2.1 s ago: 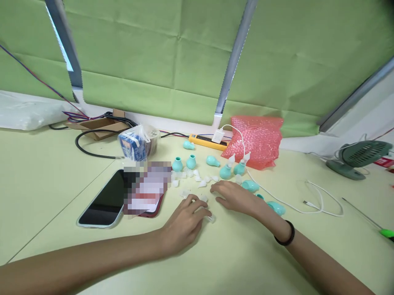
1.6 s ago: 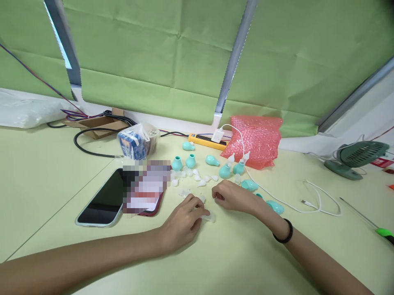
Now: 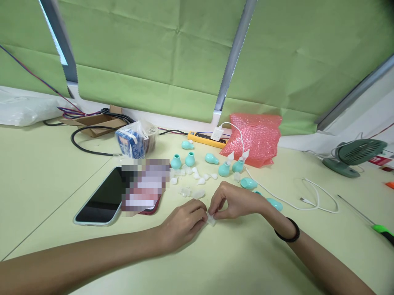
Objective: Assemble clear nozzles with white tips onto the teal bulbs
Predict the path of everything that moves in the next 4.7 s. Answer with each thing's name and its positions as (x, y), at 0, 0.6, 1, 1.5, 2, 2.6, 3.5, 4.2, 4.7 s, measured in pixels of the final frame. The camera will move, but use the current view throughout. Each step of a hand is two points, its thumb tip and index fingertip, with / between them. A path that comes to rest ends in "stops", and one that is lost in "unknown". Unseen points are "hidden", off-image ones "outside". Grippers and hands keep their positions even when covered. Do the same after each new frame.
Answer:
left hand: (203, 220)/(207, 224) (205, 219)/(208, 223) (204, 218)/(208, 222) (204, 219)/(208, 223) (204, 220)/(212, 219) (206, 220)/(214, 220) (205, 220)/(214, 220) (207, 221)/(214, 222) (207, 221)/(217, 222)

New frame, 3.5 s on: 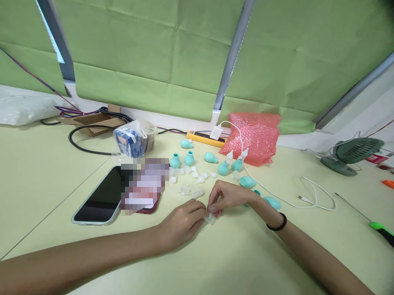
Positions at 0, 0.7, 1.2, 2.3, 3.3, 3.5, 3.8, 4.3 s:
teal bulb: (257, 192) (257, 192) (257, 192) hidden (243, 210) (222, 225) (219, 227) (214, 227)
clear plastic nozzle: (210, 218) (210, 218) (212, 219) (209, 220) (211, 211) (213, 212) (218, 213) (220, 220)
left hand: (204, 218)/(213, 218) (206, 219)/(213, 220) (206, 220)/(216, 220) (205, 223)/(210, 217) (208, 217)/(218, 201) (210, 221)/(218, 207) (212, 226)/(219, 215) (217, 238)/(220, 207)
right hand: (210, 213)/(208, 215) (211, 213)/(208, 216) (212, 215)/(209, 217) (224, 219)/(215, 205) (238, 213)/(242, 197) (218, 232)/(219, 212) (216, 221)/(213, 214) (220, 230)/(218, 215)

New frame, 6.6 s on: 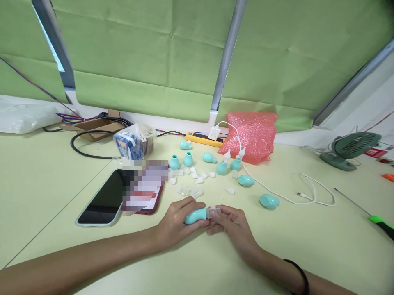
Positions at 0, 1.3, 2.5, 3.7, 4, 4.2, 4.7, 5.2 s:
teal bulb: (196, 216) (194, 215) (189, 214) (232, 168) (225, 178) stops
clear plastic nozzle: (214, 213) (211, 212) (206, 210) (240, 160) (231, 168) stops
clear plastic nozzle: (197, 193) (197, 193) (197, 193) (197, 193) (197, 193) (197, 193) (199, 197) (204, 212)
white silicone tip: (231, 192) (231, 191) (215, 209) (245, 156) (235, 163) stops
left hand: (207, 221)/(206, 209) (207, 219)/(208, 207) (204, 218)/(204, 206) (198, 219)/(206, 216) (199, 220)/(204, 221) (200, 225)/(202, 227) (199, 222)/(205, 209) (196, 216)/(203, 222)
right hand: (211, 211)/(206, 216) (231, 190)/(232, 192) (217, 210)/(219, 215) (249, 151)/(246, 153) (236, 162)/(234, 165) (239, 162)/(241, 155) (222, 197)/(218, 200) (213, 208)/(207, 211)

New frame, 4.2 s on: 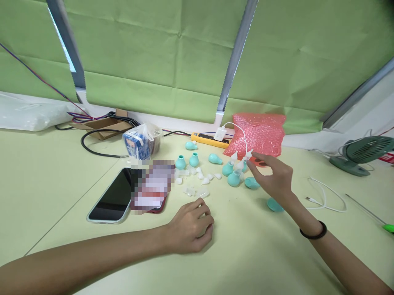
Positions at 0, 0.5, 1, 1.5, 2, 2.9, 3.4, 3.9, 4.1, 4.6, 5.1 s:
clear plastic nozzle: (203, 193) (207, 198) (213, 213) (213, 217) (214, 215) (212, 212) (209, 211) (214, 210) (216, 212) (213, 217) (213, 218)
left hand: (211, 227)/(213, 228) (209, 223)/(214, 210) (206, 217)/(213, 223) (210, 217)/(217, 215) (206, 215)/(209, 216) (207, 212)/(208, 212) (206, 213)/(207, 213) (207, 212)/(208, 213) (215, 218)/(215, 205) (216, 220)/(216, 222) (218, 226)/(220, 220)
right hand: (250, 165)/(252, 157) (231, 199)/(227, 201) (224, 210)/(218, 212) (221, 216)/(217, 217) (217, 212)/(215, 211) (219, 216)/(211, 208) (217, 222)/(209, 215) (218, 215)/(217, 202) (222, 216)/(219, 209) (220, 223)/(219, 217) (225, 223)/(222, 220)

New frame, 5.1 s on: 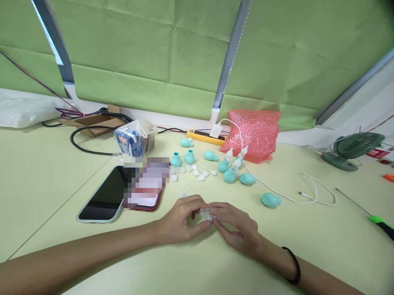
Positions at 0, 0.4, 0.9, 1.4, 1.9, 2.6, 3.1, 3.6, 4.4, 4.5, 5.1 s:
teal bulb: (270, 200) (270, 200) (270, 200) (270, 200) (270, 200) (234, 211) (229, 217) (226, 224) (219, 220) stops
clear plastic nozzle: (206, 215) (206, 215) (204, 216) (208, 216) (206, 208) (209, 208) (206, 213) (206, 219) (205, 223) stops
left hand: (211, 223)/(213, 217) (210, 224)/(214, 216) (209, 220)/(214, 216) (211, 223)/(213, 217) (204, 214)/(210, 205) (210, 210)/(208, 213) (201, 214)/(208, 216) (198, 227)/(197, 225) (202, 224)/(195, 227) stops
right hand: (218, 219)/(214, 216) (216, 220)/(213, 218) (214, 222)/(212, 221) (217, 223)/(216, 220) (272, 199)/(262, 184) (242, 222)/(243, 204) (229, 229)/(225, 212) (220, 227)/(218, 216) (212, 230)/(210, 224) (212, 232)/(211, 226) (208, 236)/(206, 223)

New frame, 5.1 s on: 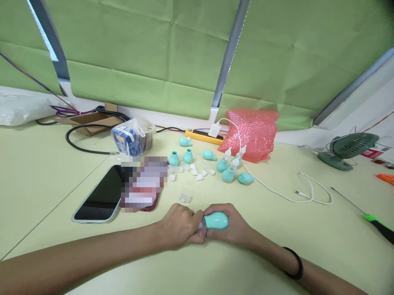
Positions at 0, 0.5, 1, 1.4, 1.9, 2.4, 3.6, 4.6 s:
teal bulb: (217, 220) (218, 216) (220, 216) (222, 216) (221, 213) (222, 213) (224, 215) (184, 145)
clear plastic nozzle: (201, 224) (203, 213) (205, 212) (207, 206) (210, 199) (211, 200) (210, 205) (174, 137)
white silicone tip: (172, 177) hidden hidden hidden (200, 177) (203, 191) (204, 200) (165, 133)
left hand: (203, 225)/(195, 225) (189, 174)/(195, 168) (180, 166)/(182, 162) (174, 175)/(172, 179) (201, 181)/(202, 172) (206, 191)/(205, 188) (208, 201)/(207, 201) (171, 137)/(168, 134)
right hand: (206, 236)/(204, 222) (203, 223)/(206, 220) (206, 222)/(209, 220) (209, 213)/(212, 221) (211, 207)/(211, 212) (210, 205)/(213, 213) (210, 213)/(217, 224) (209, 211)/(207, 199)

